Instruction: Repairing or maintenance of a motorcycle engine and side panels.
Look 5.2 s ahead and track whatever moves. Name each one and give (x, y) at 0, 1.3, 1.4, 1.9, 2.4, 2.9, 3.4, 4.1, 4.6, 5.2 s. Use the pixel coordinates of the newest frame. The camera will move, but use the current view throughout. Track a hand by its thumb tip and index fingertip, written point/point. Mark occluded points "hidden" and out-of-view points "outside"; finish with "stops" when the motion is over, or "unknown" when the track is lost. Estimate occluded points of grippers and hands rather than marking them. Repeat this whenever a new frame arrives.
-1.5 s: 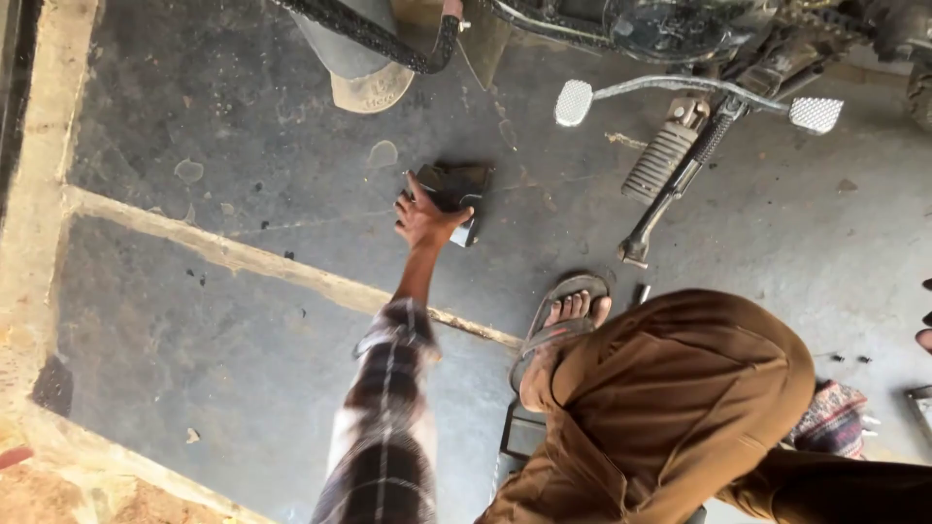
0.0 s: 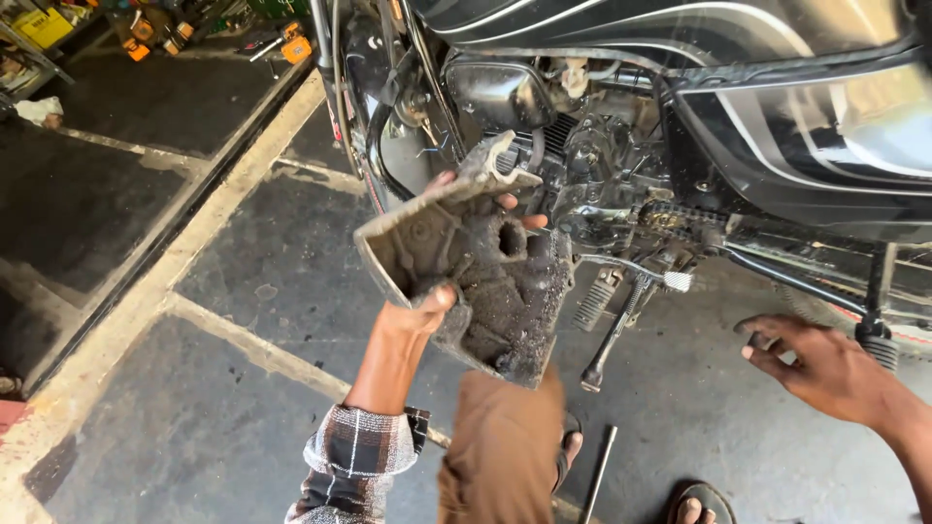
black engine sprocket cover: (473, 269) (493, 296) (496, 299) (560, 292) (608, 264) (668, 259) (649, 247) (650, 264) stops
left hand: (452, 296)/(455, 167) (452, 323)/(487, 204) (448, 320)/(489, 208) (459, 314)/(541, 244) (568, 323)/(605, 232) (667, 301)/(661, 225) (665, 288)/(643, 226) (670, 304)/(647, 251) (674, 311)/(650, 258) (678, 305)/(611, 253)
right hand: (743, 354)/(748, 329) (744, 368)/(745, 345) (742, 368)/(743, 345) (734, 368)/(735, 346) (701, 347)/(710, 337) (699, 289)/(727, 264) (715, 289)/(717, 254) (657, 331)/(645, 323) (662, 335)/(660, 327) (655, 336)/(644, 326)

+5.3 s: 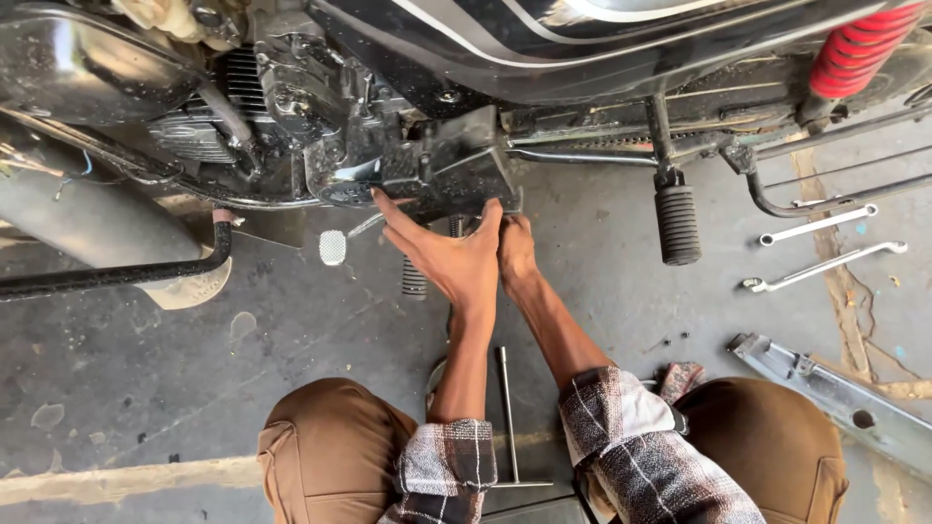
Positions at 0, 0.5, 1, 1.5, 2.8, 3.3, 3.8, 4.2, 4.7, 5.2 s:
black engine sprocket cover: (449, 167) (450, 164) (459, 158) (452, 156) (472, 137) (485, 176) (507, 183) stops
dirty maroon and grey rag: (680, 380) (680, 380) (680, 380) (680, 380) (680, 380) (680, 380) (680, 380) (743, 410) hidden outside
left hand: (491, 198)/(374, 189) (493, 193)/(388, 190) (495, 193)/(405, 183) (488, 183)/(394, 172) (445, 170)/(390, 126) (475, 218)/(430, 170) (534, 254)/(516, 223) (599, 255)/(589, 210) (815, 330)/(907, 439) (872, 400)/(916, 374)
right hand: (501, 218)/(484, 215) (496, 207)/(475, 206) (498, 200)/(481, 196) (523, 186)/(531, 192) (513, 142)/(530, 122) (667, 229)/(671, 192) (732, 466)/(764, 462) (675, 402)/(694, 389) outside outside

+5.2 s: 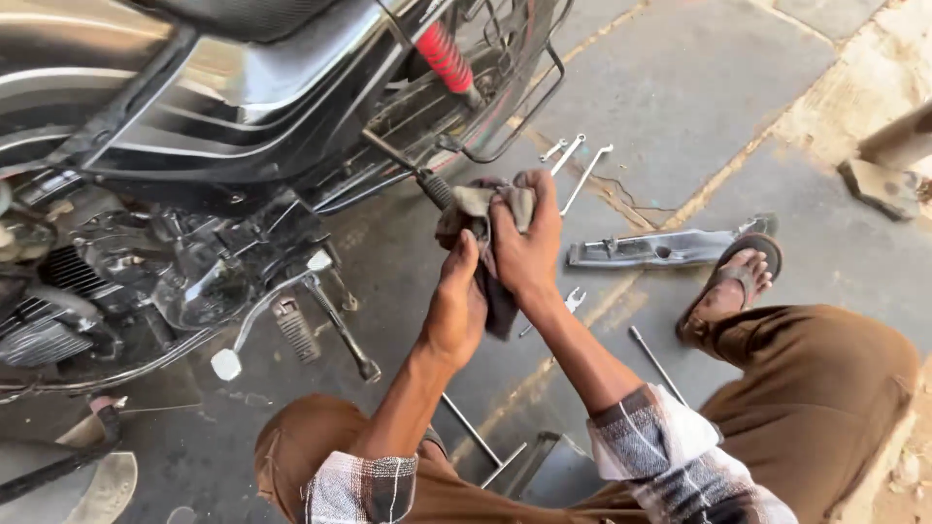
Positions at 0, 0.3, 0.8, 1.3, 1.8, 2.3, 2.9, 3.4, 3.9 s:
dirty maroon and grey rag: (488, 233) (528, 216) (510, 246) (512, 244) (498, 212) (474, 252) (478, 345) (456, 380) (456, 380)
T-handle socket wrench: (466, 426) (466, 426) (466, 426) (466, 426) (466, 426) (466, 426) (466, 426) (522, 458) (401, 354)
left hand: (459, 236)/(491, 212) (451, 256)/(486, 240) (476, 276)/(498, 266) (465, 286)/(482, 273) (460, 292)/(481, 270) (477, 306)/(467, 302) (428, 367)/(445, 328) (405, 333)/(407, 321) (347, 305)/(345, 303)
right hand: (497, 201)/(515, 192) (523, 196)/(550, 170) (495, 267)/(512, 225) (499, 267)/(497, 250) (505, 252)/(496, 242) (473, 289)/(469, 281) (481, 350)/(491, 343) (523, 452)/(510, 425) (476, 370)/(474, 360)

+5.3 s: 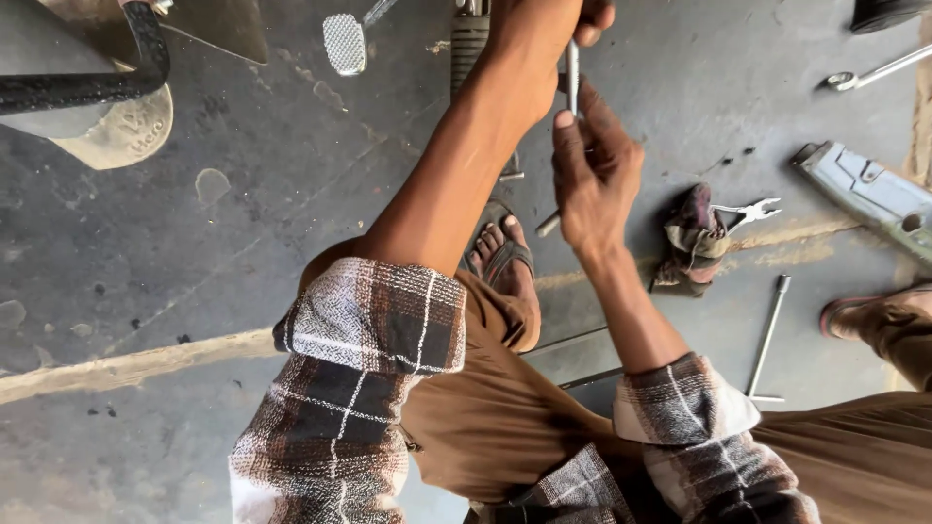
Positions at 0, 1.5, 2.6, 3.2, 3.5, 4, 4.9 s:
T-handle socket wrench: (572, 76) (623, 91) (595, 91) (585, 106) (583, 99) (594, 79) (601, 69)
right hand: (562, 116)/(576, 75) (628, 97)/(602, 76) (612, 175)/(590, 185) (624, 173)/(588, 200) (617, 177)/(566, 213) (609, 177)/(584, 206) (628, 159)/(566, 198)

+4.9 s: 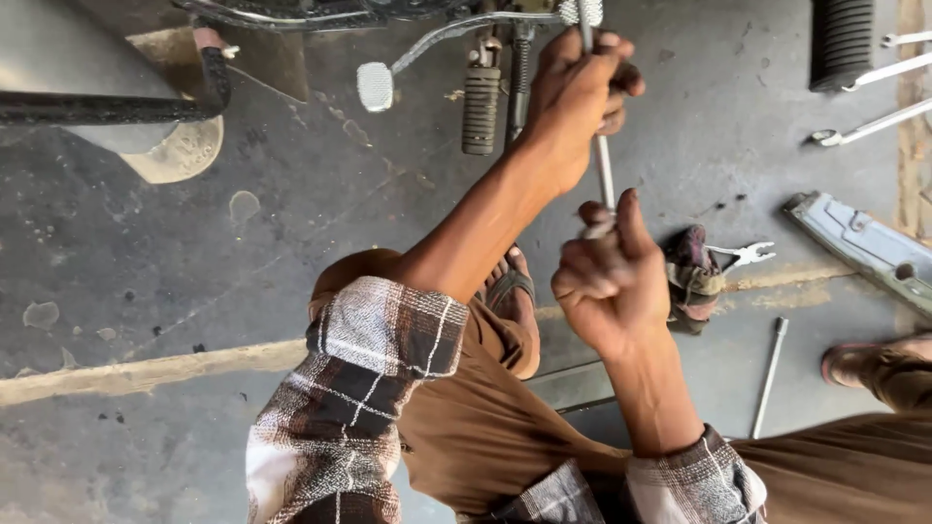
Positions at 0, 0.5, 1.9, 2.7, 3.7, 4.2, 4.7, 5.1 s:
T-handle socket wrench: (600, 134) (582, 99) (577, 71) (546, 96) (569, 103) (573, 96) (553, 94) (557, 98)
left hand: (617, 48)/(618, 55) (614, 56)/(612, 59) (599, 62)/(608, 69) (570, 80)/(576, 85) (583, 74)/(591, 80) (585, 66)/(587, 71) (568, 68)/(571, 74) (569, 61)/(579, 72)
right hand: (628, 208)/(572, 242) (604, 219)/(587, 242) (567, 254)/(622, 186) (577, 236)/(547, 252) (587, 237)/(592, 231) (592, 234)/(584, 241) (566, 235)/(580, 232) (574, 240)/(577, 237)

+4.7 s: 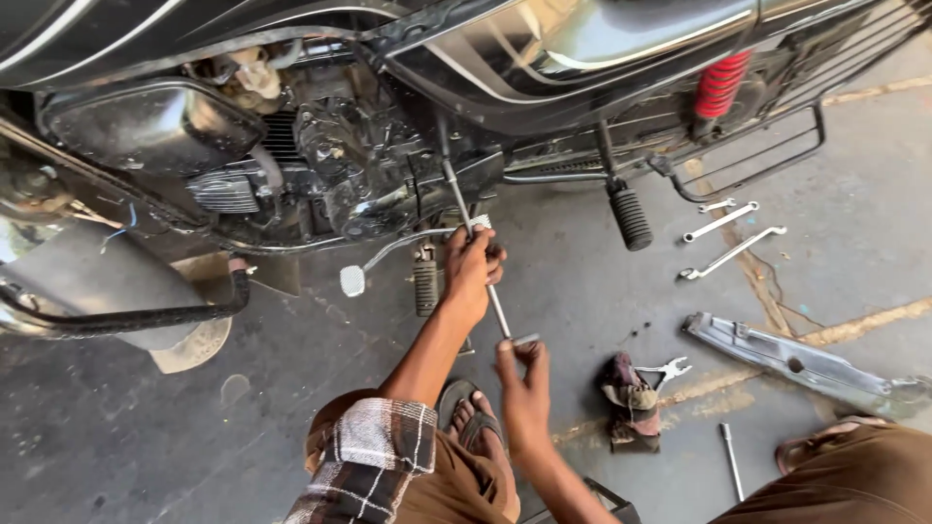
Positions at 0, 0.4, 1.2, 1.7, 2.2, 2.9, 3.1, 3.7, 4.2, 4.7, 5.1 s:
left hand: (484, 232)/(487, 236) (483, 228)/(491, 234) (478, 225)/(489, 234) (477, 224)/(491, 232) (481, 224)/(490, 230) (474, 218)/(487, 226) (478, 218)/(488, 225) (477, 215)/(488, 221) (481, 212)/(488, 220) (486, 218)/(490, 223) (489, 223)/(491, 223)
right hand: (503, 349)/(514, 346) (509, 351)/(512, 349) (512, 351)/(499, 363) (521, 339)/(504, 362) (522, 341)/(501, 366) (502, 348)/(500, 347) (523, 349)/(518, 346) (519, 347)/(504, 359) (525, 350)/(512, 348) (522, 346)/(502, 358) (516, 347)/(501, 366)

